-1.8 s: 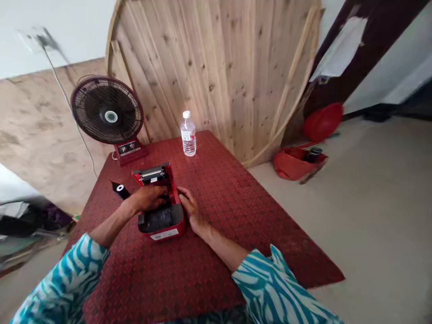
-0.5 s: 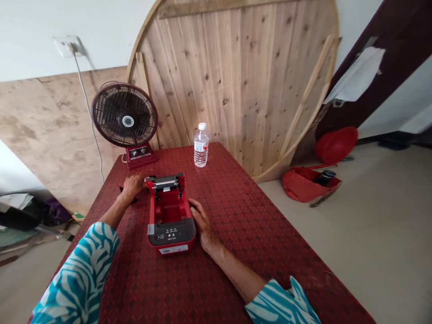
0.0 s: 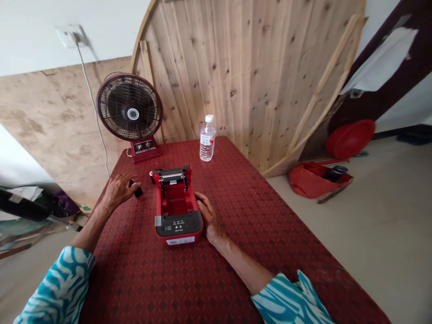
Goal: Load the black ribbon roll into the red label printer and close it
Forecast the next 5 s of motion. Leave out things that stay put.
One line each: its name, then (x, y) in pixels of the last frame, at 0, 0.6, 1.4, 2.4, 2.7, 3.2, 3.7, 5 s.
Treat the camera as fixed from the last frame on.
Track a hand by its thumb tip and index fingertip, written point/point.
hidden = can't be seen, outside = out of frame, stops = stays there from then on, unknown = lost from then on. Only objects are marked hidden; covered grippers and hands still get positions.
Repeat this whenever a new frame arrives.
black ribbon roll with narrow tail: (136, 189) (129, 193) (167, 228) (175, 201) (175, 201) (176, 203) (182, 206) (178, 208)
left hand: (139, 184)/(138, 180) (120, 189)/(127, 182) (156, 226)/(160, 215) (169, 201)/(171, 196) (167, 202)/(173, 197) (169, 203)/(175, 202) (175, 213)/(175, 214) (174, 234)/(179, 234)
right hand: (198, 201)/(194, 193) (199, 199)/(195, 192) (178, 239)/(164, 232) (205, 212)/(197, 206) (204, 213)/(196, 208) (204, 215)/(195, 208) (203, 214)/(195, 209) (191, 178)/(182, 168)

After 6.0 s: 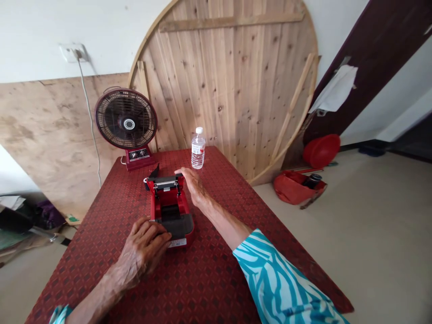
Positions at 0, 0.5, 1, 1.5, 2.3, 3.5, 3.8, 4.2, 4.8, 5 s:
black ribbon roll with narrow tail: (170, 212) hidden hidden hidden (170, 209) (169, 207) (168, 205) (167, 205) (133, 195) (133, 196)
left hand: (165, 240)/(173, 237) (166, 240)/(173, 236) (149, 206)/(145, 199) (152, 207)/(153, 196) (154, 219)/(152, 199) (169, 201)/(173, 206) (169, 208)/(174, 202) (169, 208)/(174, 198) (134, 200)/(135, 194) (135, 199)/(137, 192)
right hand: (182, 167)/(175, 174) (183, 202)/(181, 187) (181, 204)/(182, 188) (182, 202)/(183, 189) (190, 202)/(186, 195) stops

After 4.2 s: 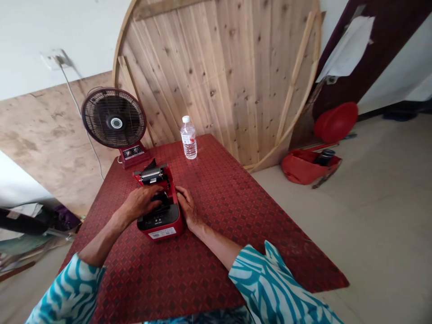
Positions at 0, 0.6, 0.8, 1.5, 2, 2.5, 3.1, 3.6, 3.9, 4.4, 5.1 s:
black ribbon roll with wide tail: (137, 180) (137, 180) (137, 180) (137, 178) (113, 183) (110, 201) (135, 206) (144, 201) (125, 198) (149, 200) (151, 192)
black ribbon roll with narrow tail: (157, 198) (126, 193) stops
left hand: (158, 201)/(164, 191) (129, 197)/(130, 192) (130, 196)/(132, 189) (144, 182)/(144, 177) (119, 187)/(123, 181) (118, 204)/(124, 193) (137, 218)/(137, 207) (140, 203)/(145, 194) (115, 193)/(126, 187) (154, 195)/(158, 190) (153, 195)/(160, 186)

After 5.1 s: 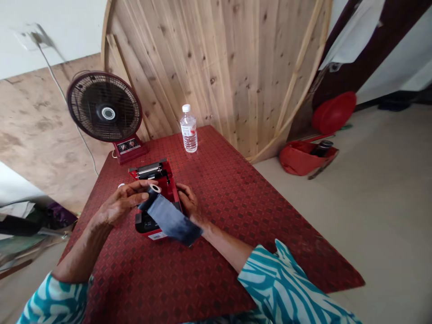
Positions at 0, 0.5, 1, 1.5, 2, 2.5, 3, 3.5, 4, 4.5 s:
red label printer with black lid: (161, 202) (160, 208) (159, 207) (162, 205) (161, 205) (155, 210) (156, 210) (159, 210) (165, 208) (165, 208)
black ribbon roll with wide tail: (151, 195) (160, 198) (159, 200) (158, 201) (155, 204) (154, 210) hidden hidden hidden (162, 203)
left hand: (152, 195)/(159, 184) (161, 199)/(168, 191) (155, 202)/(159, 195) (152, 223)/(157, 222) (150, 237)/(158, 234) (149, 239)/(158, 235) (141, 234)/(142, 214) (132, 219)/(138, 208) (142, 217)/(144, 202) (143, 219)/(145, 201)
right hand: (179, 192)/(175, 186) (180, 192)/(175, 185) (180, 192)/(175, 186) (180, 193)/(176, 186) (180, 182)/(177, 175) (172, 182)/(169, 185) (180, 200)/(171, 202) (184, 206)/(172, 202) (185, 197)/(180, 190) (184, 197)/(180, 190)

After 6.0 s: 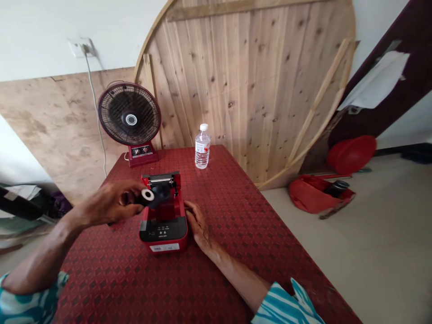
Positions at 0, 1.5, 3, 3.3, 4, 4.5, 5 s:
black ribbon roll with narrow tail: hidden (130, 192) (165, 209) (164, 209) (167, 211) (168, 213) (162, 213)
left hand: (141, 205)/(147, 194) (134, 193)/(134, 187) (157, 211)/(162, 206) (156, 210)/(165, 206) (156, 227)/(161, 223) (156, 241)/(164, 242) (156, 247)/(163, 243)
right hand: (188, 211)/(182, 202) (188, 210)/(182, 202) (187, 210)/(181, 201) (187, 210)/(181, 201) (187, 210)/(181, 201) (187, 211)/(181, 202) (181, 172)/(173, 170)

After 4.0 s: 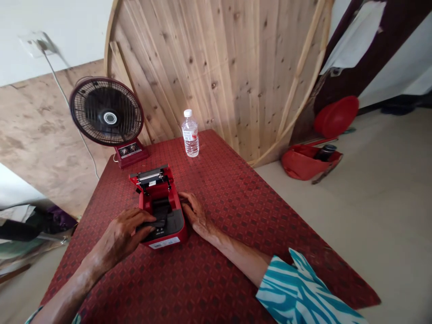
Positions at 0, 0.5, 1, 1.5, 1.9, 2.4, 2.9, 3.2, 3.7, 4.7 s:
left hand: (152, 227)/(157, 222) (154, 241)/(162, 240) (155, 247)/(161, 241) (155, 252)/(157, 238) (135, 235)/(143, 220) (132, 220)/(136, 209) (140, 222)/(143, 205) (142, 222)/(144, 205) (140, 222)/(141, 204) (160, 198)/(166, 201)
right hand: (183, 203)/(176, 195) (183, 204)/(176, 196) (169, 166)/(161, 165) (177, 208)/(170, 212) (182, 214)/(170, 212) (191, 208)/(181, 195) (187, 205)/(179, 197) (186, 205)/(179, 197) stops

